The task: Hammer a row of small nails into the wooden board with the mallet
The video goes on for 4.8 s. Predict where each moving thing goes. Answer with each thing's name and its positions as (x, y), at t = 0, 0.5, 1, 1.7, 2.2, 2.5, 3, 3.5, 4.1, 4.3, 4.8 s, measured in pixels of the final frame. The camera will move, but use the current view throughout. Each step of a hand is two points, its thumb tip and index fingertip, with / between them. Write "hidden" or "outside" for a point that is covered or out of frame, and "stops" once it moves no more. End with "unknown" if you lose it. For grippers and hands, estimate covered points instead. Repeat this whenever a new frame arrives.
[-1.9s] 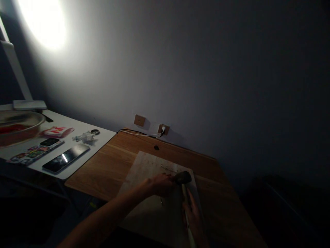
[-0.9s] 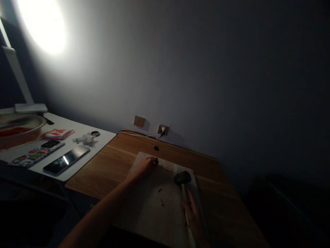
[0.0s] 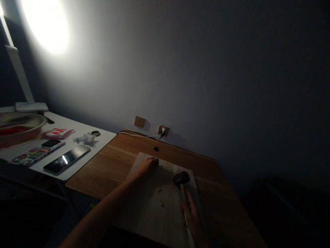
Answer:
black-headed mallet with pale handle: (184, 195) (174, 186) (164, 178) (173, 188) (174, 191) (174, 191) (173, 191) (174, 190) (162, 174) (160, 175) (167, 185)
small nail: (162, 203) (162, 203) (162, 203) (160, 185) (159, 174) (159, 168) (153, 163) (154, 162) (151, 161) (151, 162) (152, 164)
left hand: (154, 166)/(158, 166) (154, 166)/(158, 165) (154, 166)/(158, 156) (157, 184)/(161, 184) (161, 197)/(161, 198) (154, 174)/(158, 173) (149, 165)/(154, 163) (150, 165)/(155, 163) (149, 165)/(154, 158) (150, 166)/(154, 158) (155, 198)/(160, 193)

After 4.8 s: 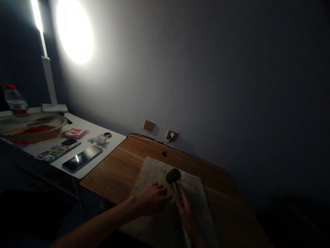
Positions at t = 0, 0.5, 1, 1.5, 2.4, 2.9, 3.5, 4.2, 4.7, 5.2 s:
black-headed mallet with pale handle: (176, 193) (179, 198) (181, 202) (181, 201) (167, 178) (174, 192) (181, 210) (188, 220) stops
pale wooden board: (167, 206) (167, 206) (167, 206) (167, 206) (167, 206) (167, 206) (167, 206) (183, 210) (228, 224) (221, 224)
small nail: (166, 199) (166, 196) (158, 171) (164, 170) (160, 166) (183, 174) (218, 188) stops
left hand: (164, 206)/(169, 201) (163, 205)/(162, 205) (151, 169)/(153, 171) (155, 167)/(156, 170) (155, 168)/(158, 159) (156, 168)/(158, 158) (155, 168)/(157, 160) (161, 200)/(163, 190) (200, 221)/(201, 211) (193, 216)/(197, 211)
right hand: (175, 198)/(175, 185) (177, 198)/(177, 187) (177, 201)/(178, 187) (177, 201)/(179, 186) (164, 179)/(163, 166) (170, 187)/(172, 174) (172, 203)/(171, 201) (211, 239)/(208, 228) outside/(262, 246) outside

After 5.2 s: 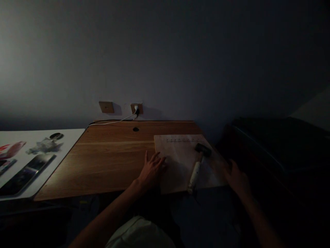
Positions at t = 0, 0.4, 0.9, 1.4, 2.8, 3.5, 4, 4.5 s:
pale wooden board: (189, 162) (158, 171) (152, 173) stops
left hand: (165, 168)/(168, 163) (124, 174)/(129, 169) (130, 147)/(135, 146) (131, 137)/(130, 140) (137, 140)/(137, 143) (142, 146)/(138, 147) (139, 139)/(140, 142) (141, 143)/(145, 144)
right hand: (222, 164)/(228, 161) (197, 170)/(197, 166) (167, 146)/(166, 145) (162, 143)/(164, 144) (153, 135)/(156, 140) (148, 136)/(150, 141) (143, 135)/(143, 138) (135, 142)/(129, 141)

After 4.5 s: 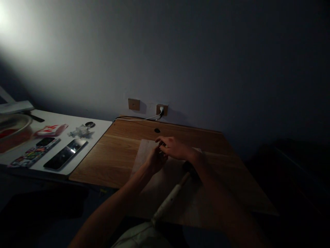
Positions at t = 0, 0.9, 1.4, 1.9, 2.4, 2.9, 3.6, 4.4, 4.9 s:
black-headed mallet with pale handle: (178, 187) (178, 187) (178, 187) (178, 187) (178, 187) (178, 187) (177, 188) (198, 178) (197, 177)
pale wooden board: (170, 180) (167, 177) (136, 161) (127, 158) (149, 169) (166, 180) stops
bunch of small nails: (161, 153) (149, 154) stops
left hand: (164, 146)/(168, 148) (146, 169)/(149, 156) (112, 149)/(113, 141) unknown
right hand: (161, 146)/(155, 143) (198, 178)/(199, 168) (161, 163)/(162, 152) (152, 166)/(153, 156) (181, 170)/(180, 163) (204, 180)/(202, 173) (175, 181)/(176, 177) (193, 177)/(195, 169) (193, 177)/(194, 171)

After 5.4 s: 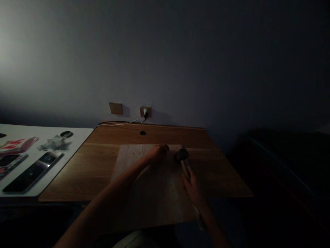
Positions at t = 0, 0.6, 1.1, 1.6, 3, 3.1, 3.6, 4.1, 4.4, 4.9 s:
left hand: (163, 154)/(168, 151) (168, 151)/(171, 151) stops

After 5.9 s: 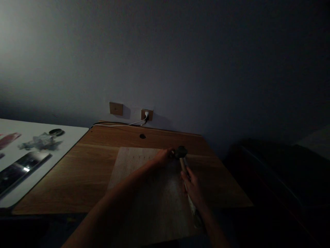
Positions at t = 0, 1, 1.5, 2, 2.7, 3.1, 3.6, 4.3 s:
black-headed mallet with pale handle: hidden (187, 178) (186, 178) (186, 178) (187, 177) (187, 177) (185, 175) (178, 173)
small nail: hidden hidden (159, 172) (167, 153) (168, 154) (168, 155) (168, 154) (166, 152)
left hand: (171, 159)/(175, 153) (156, 176)/(157, 174) (155, 173)/(158, 172) (161, 156)/(166, 156) (165, 155)/(168, 158) (165, 158)/(168, 158) (165, 158)/(169, 154) (164, 158)/(170, 150)

